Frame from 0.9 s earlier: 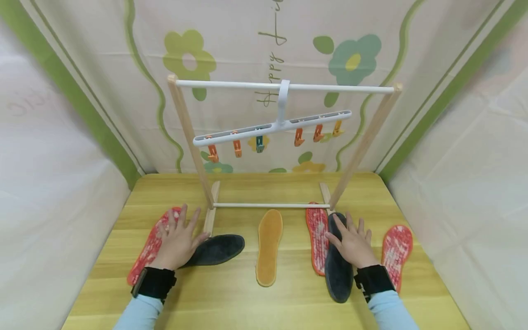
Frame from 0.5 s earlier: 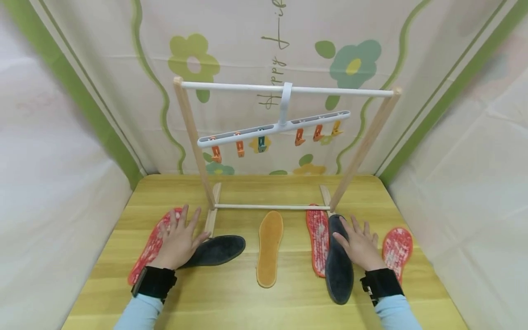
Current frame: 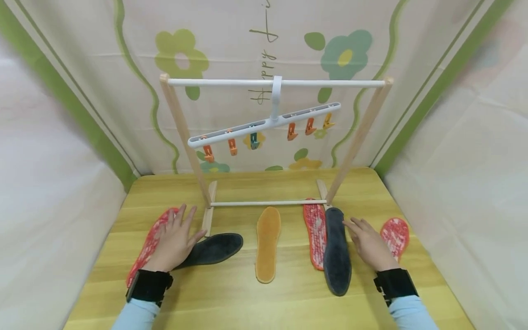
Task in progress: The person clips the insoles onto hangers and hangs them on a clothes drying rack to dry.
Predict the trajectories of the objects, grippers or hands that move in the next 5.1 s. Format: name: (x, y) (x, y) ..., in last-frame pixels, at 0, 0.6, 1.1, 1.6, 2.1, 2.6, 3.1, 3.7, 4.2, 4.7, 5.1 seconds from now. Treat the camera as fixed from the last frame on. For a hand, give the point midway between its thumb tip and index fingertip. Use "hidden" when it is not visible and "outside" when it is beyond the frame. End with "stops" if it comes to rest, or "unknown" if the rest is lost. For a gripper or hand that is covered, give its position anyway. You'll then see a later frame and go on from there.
dark insole with grey underside: (337, 252) (337, 251) (330, 250) (319, 245) (314, 241) (314, 236) (305, 227) (291, 229) (281, 229) (278, 227) (275, 224)
red patterned insole: (316, 233) (316, 233) (316, 233) (305, 218) (300, 215) (306, 216) stops
left hand: (198, 222) (207, 249) (237, 275) (236, 274) (236, 270) (229, 261) (217, 240) (203, 193) (212, 167) (221, 165) (221, 168)
right hand: (350, 232) (343, 252) (333, 251) (323, 255) (309, 248) (310, 240) (308, 231) (292, 228) (282, 226) (279, 225) (277, 224)

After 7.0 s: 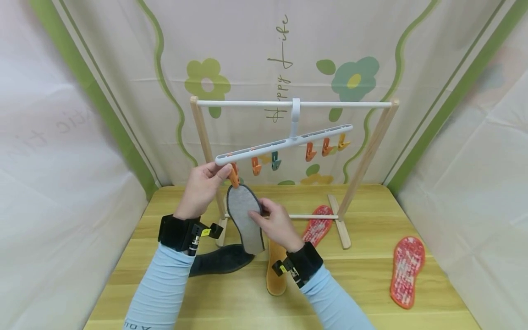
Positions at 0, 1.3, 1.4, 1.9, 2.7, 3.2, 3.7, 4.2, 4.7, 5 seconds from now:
dark insole with grey underside: (246, 218) (240, 204) (240, 202) (240, 199) (245, 195) stops
left hand: (231, 167) (233, 167) (233, 167) (235, 167) (237, 165) (237, 164) (230, 163) (213, 185) (214, 233) (222, 254)
right hand: (249, 210) (244, 201) (245, 201) (253, 197) (286, 205) (307, 217) (324, 233) (341, 247) (353, 253) (353, 254)

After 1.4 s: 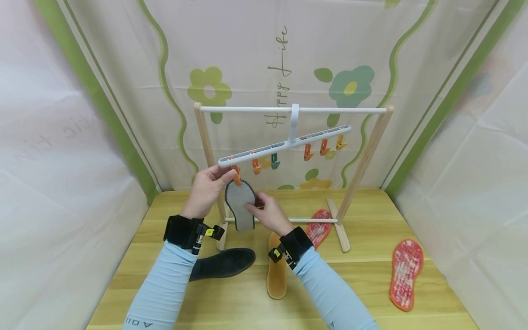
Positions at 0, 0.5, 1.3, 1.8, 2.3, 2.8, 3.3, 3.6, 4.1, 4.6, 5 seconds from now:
dark insole with grey underside: (241, 204) (241, 201) (247, 196) stops
left hand: (235, 169) (237, 170) (238, 168) (238, 167) (232, 167) (215, 188) (216, 235) (223, 255) (230, 264) (235, 264) (240, 263)
right hand: (246, 203) (254, 200) (286, 207) (307, 219) (324, 235) (340, 249) (352, 254) (352, 256) (355, 253) (374, 249) (394, 248)

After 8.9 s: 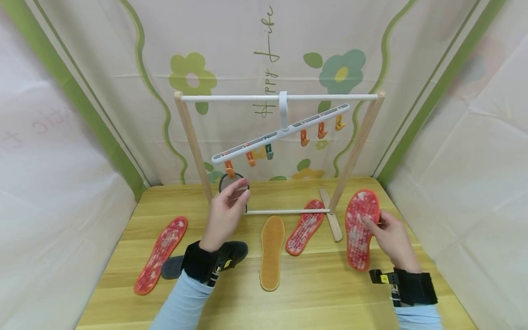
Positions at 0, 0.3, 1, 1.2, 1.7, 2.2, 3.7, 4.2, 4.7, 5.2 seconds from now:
red patterned insole: (361, 229) (353, 229) (324, 229) (317, 229) (301, 229) (292, 227) (266, 210) (266, 208) (264, 208) (259, 207)
white hanger with colored clips: (284, 132) (284, 132) (283, 132) (283, 132) (285, 133) (285, 134) (293, 141) stops
left hand: (246, 187) (247, 179) (248, 158) (245, 153) (242, 146) (246, 146) (251, 151) stops
right hand: (367, 217) (358, 218) (326, 220) (318, 221) (302, 220) (291, 218) (265, 198) (265, 197) (263, 196) (260, 194)

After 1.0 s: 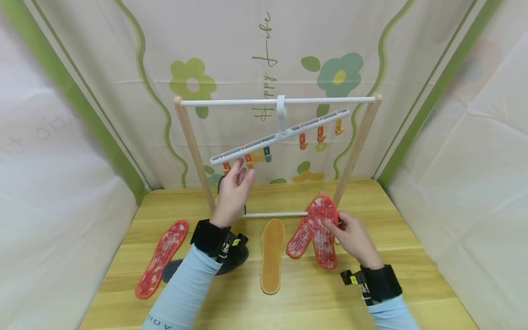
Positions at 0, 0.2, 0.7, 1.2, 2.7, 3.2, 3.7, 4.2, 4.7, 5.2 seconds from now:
red patterned insole: (323, 231) (316, 231) (301, 231) (292, 229) (266, 212) (265, 211) (263, 211) (258, 209) (256, 207) (254, 205)
white hanger with colored clips: (282, 135) (282, 135) (284, 136) (284, 137) (291, 143) stops
left hand: (246, 161) (244, 156) (242, 149) (245, 149) (250, 154) stops
right hand: (325, 222) (318, 223) (301, 222) (290, 221) (264, 201) (264, 200) (263, 198) (259, 196) (257, 194) (257, 191)

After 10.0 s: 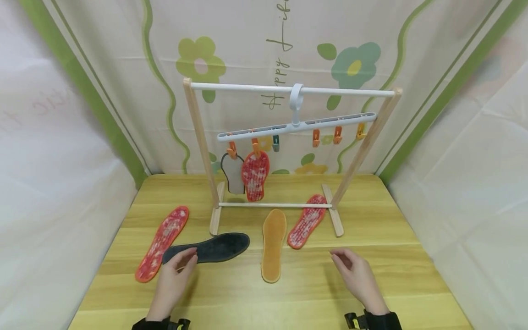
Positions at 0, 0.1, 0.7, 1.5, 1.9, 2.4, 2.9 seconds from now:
left hand: (194, 253) (191, 252) (164, 237) (158, 217) (163, 220) (164, 223) (159, 212)
right hand: (333, 256) (334, 257) (340, 261) (342, 242) (340, 227) (329, 201) (313, 177)

